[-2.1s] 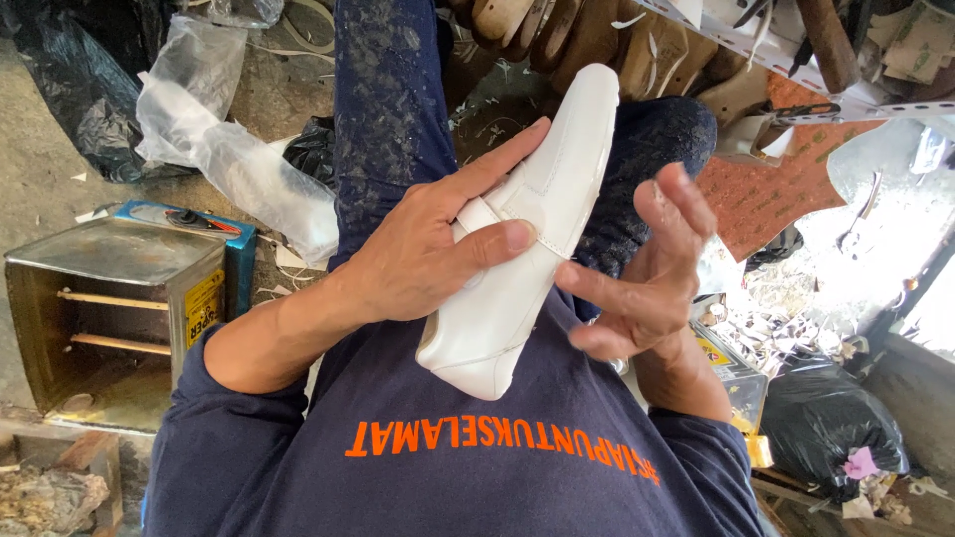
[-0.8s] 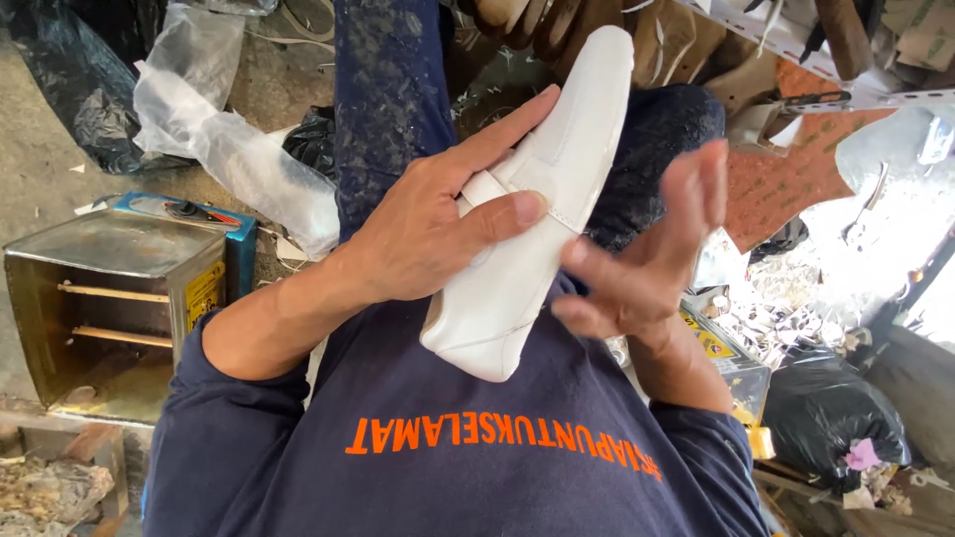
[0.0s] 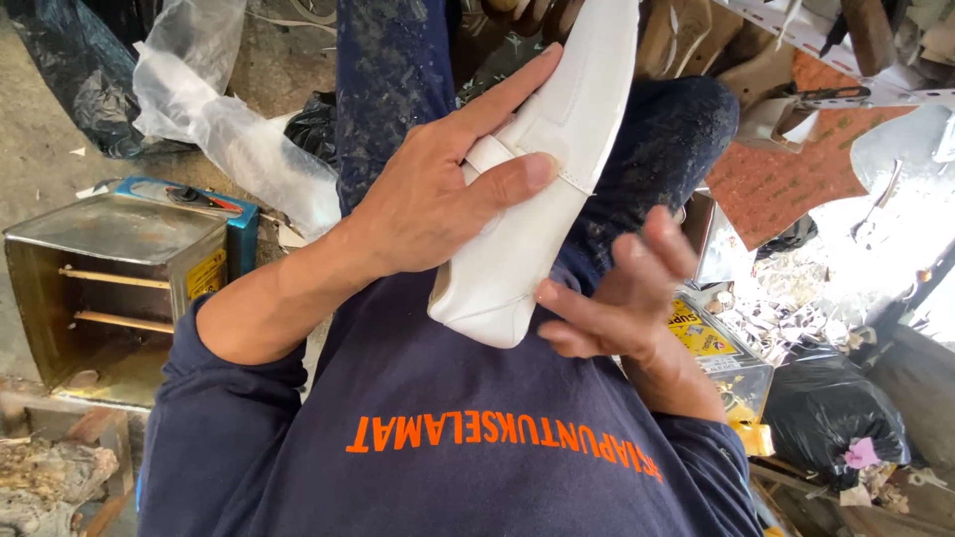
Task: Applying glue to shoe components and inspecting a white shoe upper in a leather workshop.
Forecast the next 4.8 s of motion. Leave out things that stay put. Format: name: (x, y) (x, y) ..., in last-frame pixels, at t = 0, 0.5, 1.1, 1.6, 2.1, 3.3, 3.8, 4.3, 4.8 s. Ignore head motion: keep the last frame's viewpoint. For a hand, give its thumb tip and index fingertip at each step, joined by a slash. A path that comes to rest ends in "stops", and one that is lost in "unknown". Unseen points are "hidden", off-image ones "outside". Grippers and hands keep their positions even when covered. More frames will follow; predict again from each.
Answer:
white shoe upper on a last: (543, 169) (544, 152) (547, 150) (545, 141) (541, 146) (511, 209) (510, 192) (532, 163) (527, 157)
left hand: (544, 164)/(553, 56) (545, 146)/(550, 40) (551, 139)/(555, 32) (548, 125)/(552, 33) (546, 130)/(549, 43) (526, 129)/(542, 151) (522, 126)/(535, 102) (534, 159)/(532, 45) (533, 149)/(530, 47)
right hand: (555, 332)/(546, 285) (568, 305)/(562, 242) (551, 313)/(544, 256) (555, 328)/(544, 273) (549, 326)/(532, 273) (532, 339)/(517, 304) (561, 354)/(541, 298) (569, 326)/(558, 263) (571, 348)/(556, 296)

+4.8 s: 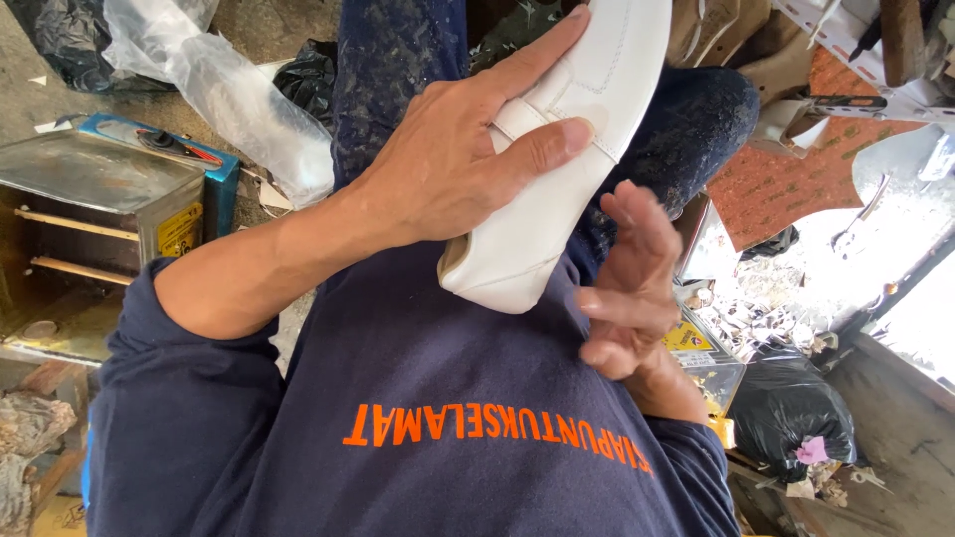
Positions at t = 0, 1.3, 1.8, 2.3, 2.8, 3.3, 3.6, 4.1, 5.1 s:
white shoe upper on a last: (563, 137) (543, 87) (547, 111) (452, 33) outside (515, 173) (526, 205) (520, 180) (509, 178)
left hand: (573, 129)/(580, 12) (503, 52)/outside (502, 51)/(505, 65) outside outside (471, 225)/(458, 93) (475, 256)/(473, 118) (469, 227)/(461, 94) (456, 216)/(474, 90)
right hand: (582, 344)/(572, 289) (649, 166)/(687, 113) outside outside outside (526, 266)/(652, 194) (612, 302)/(645, 225) (580, 301)/(596, 239) (578, 330)/(576, 235)

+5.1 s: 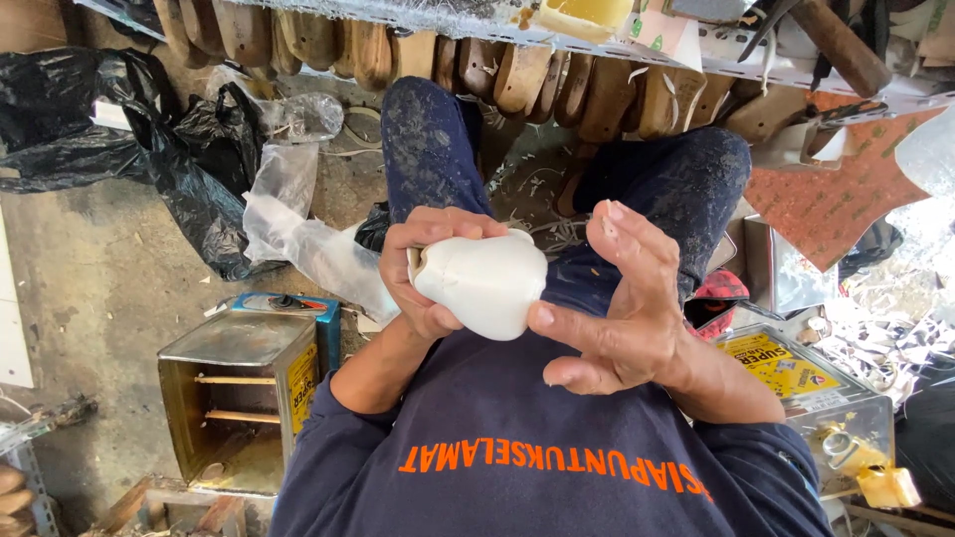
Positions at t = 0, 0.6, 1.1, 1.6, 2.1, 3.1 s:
white shoe upper on a last: (480, 282) (494, 262) (482, 228) (437, 180) (430, 173) (507, 225)
left hand: (450, 315)/(446, 236) (466, 290)/(455, 221) (454, 249)/(449, 194) (385, 136)/(425, 127) (381, 146)/(423, 128) (478, 215)/(480, 173)
right hand: (560, 376)/(538, 307) (613, 231)/(685, 156) (579, 351)/(588, 367) (563, 192)/(566, 135) (596, 17)/outside (560, 263)/(561, 200)

